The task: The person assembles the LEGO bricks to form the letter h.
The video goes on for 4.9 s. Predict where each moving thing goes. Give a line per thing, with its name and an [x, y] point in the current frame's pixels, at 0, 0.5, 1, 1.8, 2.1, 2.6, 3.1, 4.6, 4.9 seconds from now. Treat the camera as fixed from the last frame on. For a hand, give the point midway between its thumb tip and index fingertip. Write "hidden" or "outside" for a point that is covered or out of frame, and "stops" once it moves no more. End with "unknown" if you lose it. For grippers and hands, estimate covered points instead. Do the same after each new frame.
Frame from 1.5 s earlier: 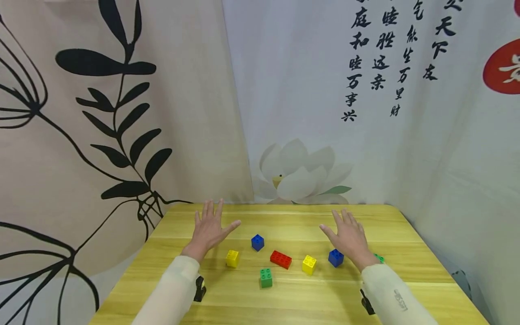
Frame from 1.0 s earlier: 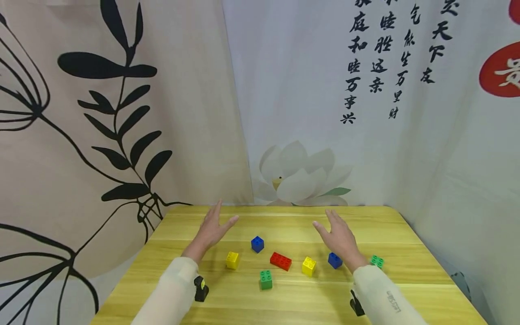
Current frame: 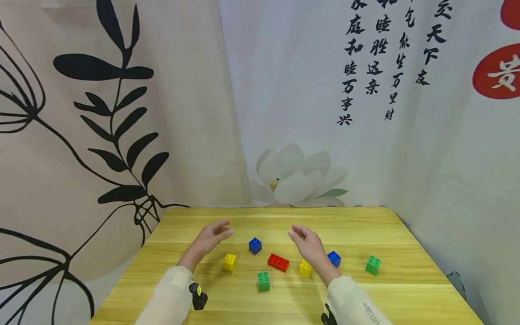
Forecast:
yellow square LEGO brick: [230, 263] [230, 263] [230, 263] [230, 263] [231, 262] [231, 262] [231, 263] [255, 261] [260, 263]
left hand: [226, 226] [225, 236] [224, 248] [224, 257] [225, 258] [225, 258] [225, 259] [249, 259] [254, 261]
right hand: [286, 229] [275, 243] [267, 258] [262, 275] stops

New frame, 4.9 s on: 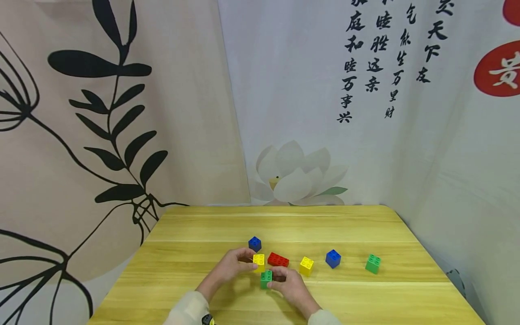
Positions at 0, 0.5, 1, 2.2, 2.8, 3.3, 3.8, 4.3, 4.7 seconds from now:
yellow square LEGO brick: [259, 263] [264, 269] [265, 270] [245, 265] stops
green square LEGO brick: [266, 280] [264, 283] [264, 284] [244, 278] stops
left hand: [253, 260] [259, 267] [261, 268] [240, 260] [237, 249] [253, 232] [276, 234] [288, 240] [298, 248]
right hand: [263, 277] [262, 277] [261, 277] [263, 276] [261, 271] [274, 249] [298, 239] [312, 239] [321, 238]

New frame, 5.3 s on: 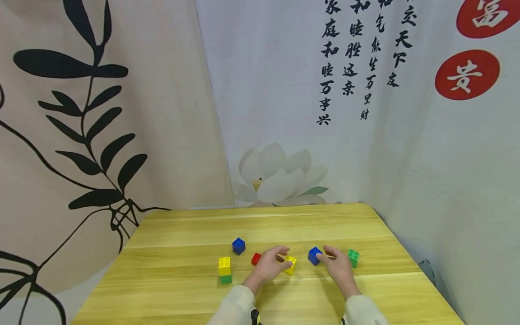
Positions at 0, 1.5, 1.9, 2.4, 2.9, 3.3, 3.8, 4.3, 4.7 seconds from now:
yellow square LEGO brick: [291, 265] [297, 269] [297, 269] [298, 271] stops
blue square LEGO brick: [314, 255] [314, 254] [308, 253] [302, 258] [299, 259] stops
left hand: [287, 256] [291, 269] [291, 268] [291, 269] [292, 269] [291, 268] [291, 269] [288, 261] [285, 250]
right hand: [316, 250] [312, 250] [306, 249] [299, 253] [296, 256] [293, 257] [294, 256] [295, 256] [298, 247]

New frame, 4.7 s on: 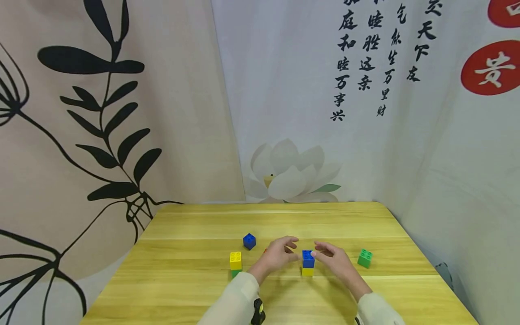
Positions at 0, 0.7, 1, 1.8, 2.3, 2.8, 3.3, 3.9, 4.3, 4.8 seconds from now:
yellow square LEGO brick: [236, 260] [236, 260] [236, 260] [236, 260] [236, 260] [236, 260] [237, 260] [238, 261] [245, 261] [256, 259]
green square LEGO brick: [236, 274] [236, 274] [236, 274] [236, 274] [236, 274] [236, 274] [236, 274] [238, 274] [245, 273] [256, 272]
long red LEGO brick: [270, 256] [270, 256] [270, 256] [270, 256] [270, 256] [272, 257] [271, 258] [269, 252] [266, 240] [279, 230]
left hand: [296, 248] [268, 222] [259, 219] [234, 227] [226, 239] [228, 251] [231, 255] [233, 257] [240, 258] [251, 256]
right hand: [308, 246] [302, 227] [293, 226] [267, 246] [270, 253] [273, 257] [271, 260] [267, 254] [266, 243] [280, 232]

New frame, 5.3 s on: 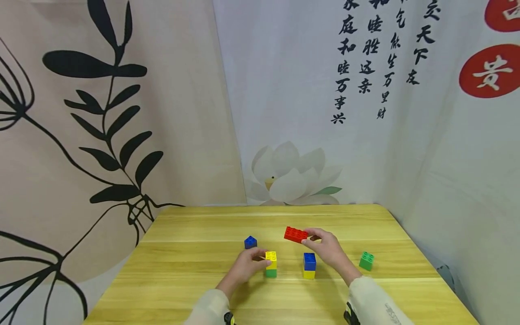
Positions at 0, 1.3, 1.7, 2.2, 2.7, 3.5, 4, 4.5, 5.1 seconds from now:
yellow square LEGO brick: [271, 260] [293, 263] [294, 265] [294, 266] [294, 266] [294, 266] [294, 265] [294, 266] [281, 265]
green square LEGO brick: [271, 274] [292, 275] [293, 275] [293, 275] [293, 275] [294, 275] [294, 274] [293, 275] [281, 273]
yellow square LEGO brick: [309, 274] [309, 274] [309, 274] [309, 274] [309, 274] [310, 275] [310, 275] [309, 275] [297, 274]
blue square LEGO brick: [310, 262] [310, 262] [310, 262] [310, 262] [310, 262] [310, 265] [311, 266] [310, 267] [297, 265]
long red LEGO brick: [296, 235] [301, 251] [300, 253] [300, 254] [299, 255] [300, 254] [300, 255] [299, 255] [286, 254]
left hand: [266, 257] [288, 258] [288, 257] [290, 253] [289, 254] [290, 255] [290, 255] [289, 256] [277, 255]
right hand: [297, 236] [303, 249] [301, 251] [301, 252] [300, 253] [304, 254] [300, 253] [300, 254] [288, 252]

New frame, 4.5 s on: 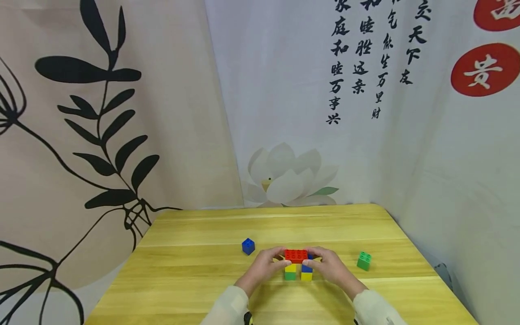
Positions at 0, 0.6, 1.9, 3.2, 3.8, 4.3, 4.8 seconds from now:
yellow square LEGO brick: [291, 267] [279, 267] [269, 267] stops
green square LEGO brick: [290, 276] [279, 275] [269, 275] stops
yellow square LEGO brick: [306, 276] [294, 275] [284, 275] stops
blue square LEGO brick: [306, 268] [294, 266] [285, 264] stops
long red LEGO brick: [296, 256] [283, 255] [273, 255] stops
green square LEGO brick: [364, 261] [364, 261] [364, 261] [363, 262] [351, 250] [327, 233] [301, 226]
left hand: [286, 257] [274, 256] [264, 259] stops
right hand: [297, 255] [285, 254] [313, 240] [360, 257] [350, 246] [326, 230] [300, 221]

